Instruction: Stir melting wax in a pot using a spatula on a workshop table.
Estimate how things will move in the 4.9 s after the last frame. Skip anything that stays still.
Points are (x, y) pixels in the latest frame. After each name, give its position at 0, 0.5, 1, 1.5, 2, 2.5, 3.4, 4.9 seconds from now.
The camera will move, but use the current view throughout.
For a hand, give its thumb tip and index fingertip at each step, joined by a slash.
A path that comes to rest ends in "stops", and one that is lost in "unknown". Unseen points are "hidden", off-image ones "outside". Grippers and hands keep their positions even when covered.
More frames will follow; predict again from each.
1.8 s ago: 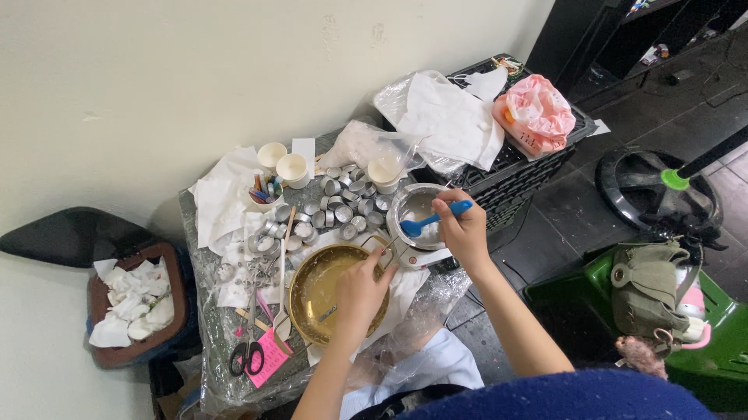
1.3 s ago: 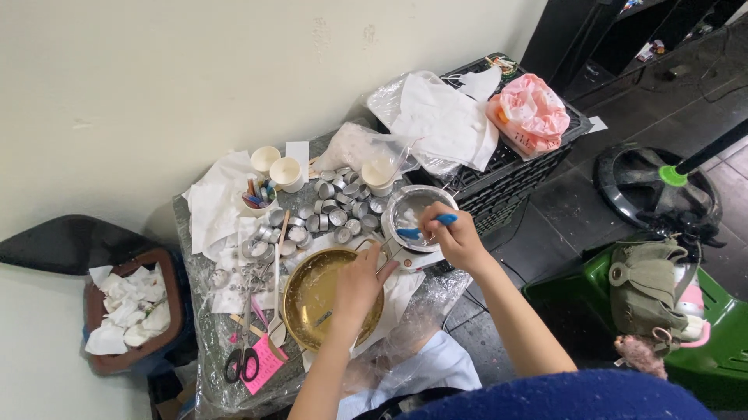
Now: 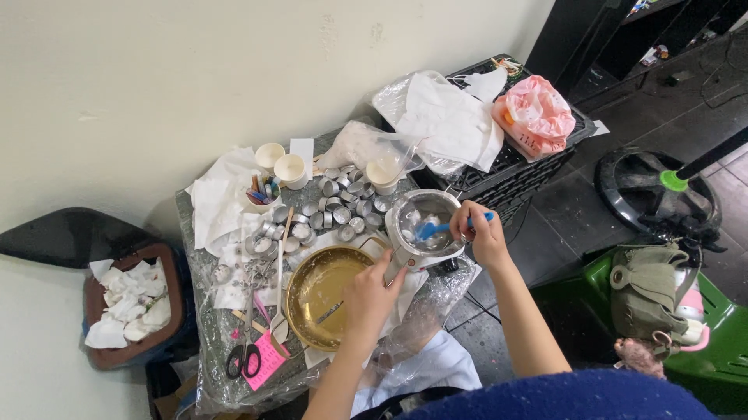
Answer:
blue silicone spatula: (453, 225) (456, 227) (467, 220) (443, 221) (463, 224) (445, 222) (469, 214) (474, 211)
right hand: (474, 208)/(464, 230) (481, 206)/(471, 230) (491, 202)/(479, 223) (456, 213)/(454, 231) (483, 202)/(474, 227) (460, 209)/(456, 230) (486, 196)/(478, 218) (492, 200)/(495, 203)

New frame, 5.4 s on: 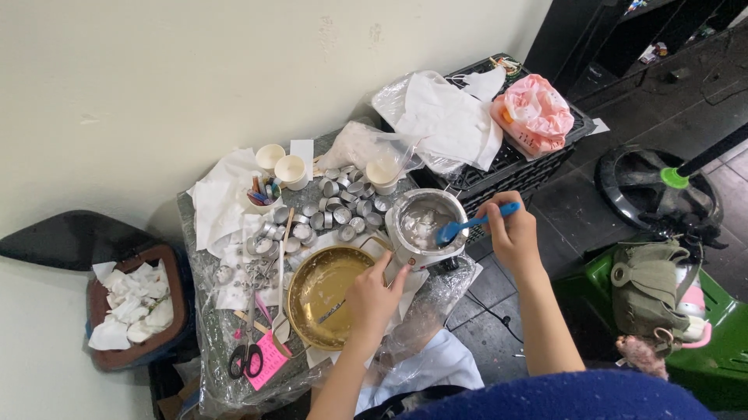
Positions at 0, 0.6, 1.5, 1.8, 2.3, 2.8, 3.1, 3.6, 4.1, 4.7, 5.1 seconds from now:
blue silicone spatula: (476, 222) (484, 210) (477, 211) (468, 233) (463, 232) (450, 236) (458, 233) (451, 228) (456, 226) (474, 217) (454, 197)
left hand: (409, 268)/(389, 252) (408, 277)/(391, 256) (418, 280)/(406, 283) (419, 279)/(409, 283) (419, 280)/(410, 283) (403, 271)/(386, 250) (396, 267)/(388, 246) (393, 267)/(386, 248) (402, 275)/(391, 253) stops
right hand: (491, 204)/(490, 207) (516, 206)/(510, 202) (506, 208)/(500, 206) (480, 225)/(477, 227) (474, 219)/(472, 224) (452, 233)/(455, 230) (464, 222)/(463, 225) (458, 225)/(456, 223) (463, 222)/(461, 222) (480, 213)/(493, 198) (458, 182)/(464, 168)

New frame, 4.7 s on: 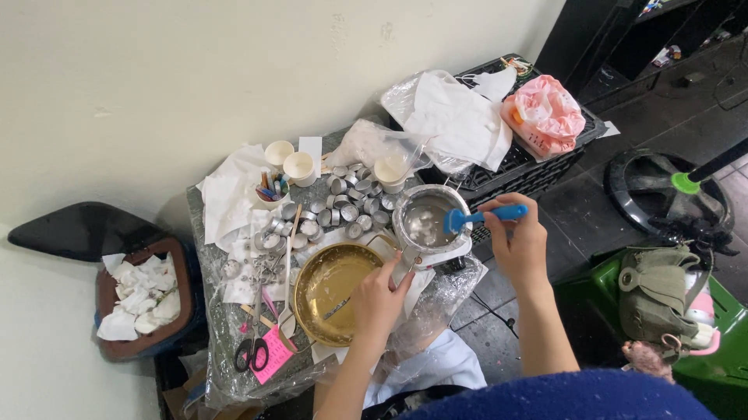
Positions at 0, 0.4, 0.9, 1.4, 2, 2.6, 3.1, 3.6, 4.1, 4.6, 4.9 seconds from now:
blue silicone spatula: (483, 216) (463, 196) (462, 189) (455, 203) (454, 204) (466, 204) (464, 210) (448, 211) (440, 214) (444, 212) (476, 202)
left hand: (413, 276)/(400, 255) (412, 273)/(402, 251) (405, 263)/(392, 240) (404, 261)/(392, 239) (407, 273)/(396, 244) stops
right hand: (489, 212)/(503, 198) (467, 181)/(474, 167) (469, 179)/(477, 169) (466, 193)/(477, 189) (457, 188)/(464, 193) (483, 192)/(489, 195) (482, 190)/(486, 193) (455, 191)/(461, 195) (448, 194)/(451, 198) (446, 190)/(455, 196) (486, 179)/(493, 188)

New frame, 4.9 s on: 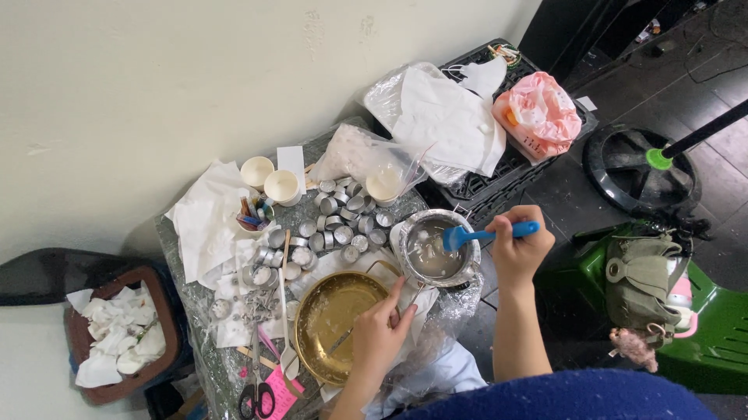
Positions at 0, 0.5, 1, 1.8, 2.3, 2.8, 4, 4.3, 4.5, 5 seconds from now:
blue silicone spatula: (487, 234) (485, 242) (478, 244) (457, 244) (461, 242) (483, 234) (473, 220) (477, 218) (477, 220) (467, 236)
left hand: (414, 309)/(403, 276) (416, 309)/(404, 276) (416, 309)/(405, 278) (415, 309)/(404, 277) (418, 310)/(406, 278) (414, 307)/(402, 278) (407, 276)/(396, 263) (409, 273)/(398, 264) (409, 274)/(398, 265) (412, 275)/(400, 271)
right hand: (499, 211)/(505, 218) (502, 223)/(503, 226) (500, 222)/(496, 228) (473, 237)/(465, 241) (482, 234)/(472, 240) (489, 231)/(495, 219) (464, 221)/(471, 219) (471, 196)/(477, 208) (470, 192)/(476, 210) (455, 214)/(456, 226)

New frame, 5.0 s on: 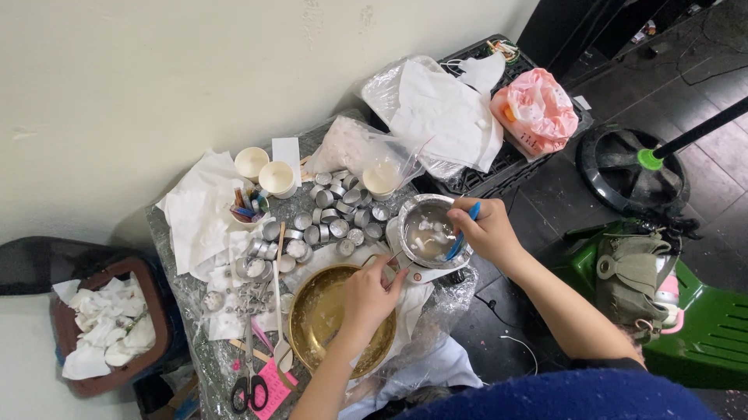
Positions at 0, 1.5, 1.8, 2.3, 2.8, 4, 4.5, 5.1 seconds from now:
blue silicone spatula: (463, 232) (418, 234) (436, 222) (444, 225) (468, 235) (460, 250) (460, 249) (466, 262)
left hand: (407, 271)/(395, 266) (415, 284)/(399, 282) (413, 285)/(397, 285) (411, 285)/(395, 286) (397, 294)/(381, 277) (408, 296)/(391, 283) (406, 299)/(392, 274) (404, 298)/(391, 270)
right hand: (452, 210)/(452, 222) (419, 210)/(416, 236) (448, 192)/(436, 220) (456, 204)/(446, 215) (488, 226)/(487, 226) (478, 260)/(469, 259) (481, 249)/(473, 253) (492, 251)/(485, 267)

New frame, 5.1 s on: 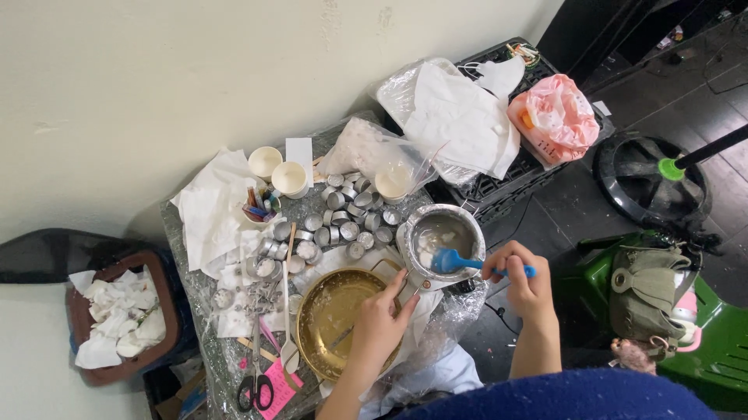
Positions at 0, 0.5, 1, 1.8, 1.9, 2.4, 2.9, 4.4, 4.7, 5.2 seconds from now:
blue silicone spatula: (482, 265) (484, 257) (471, 262) (479, 263) (489, 260) (489, 248) (492, 252) (508, 266) (482, 267) (496, 261)
right hand: (509, 255)/(501, 270) (519, 251)/(502, 257) (500, 263)/(487, 269) (517, 258)/(497, 265) (525, 253)/(508, 262) (513, 243)/(505, 247) (494, 257)/(499, 256) (540, 269)/(520, 269) (490, 268)/(491, 269) (520, 254)/(506, 262)

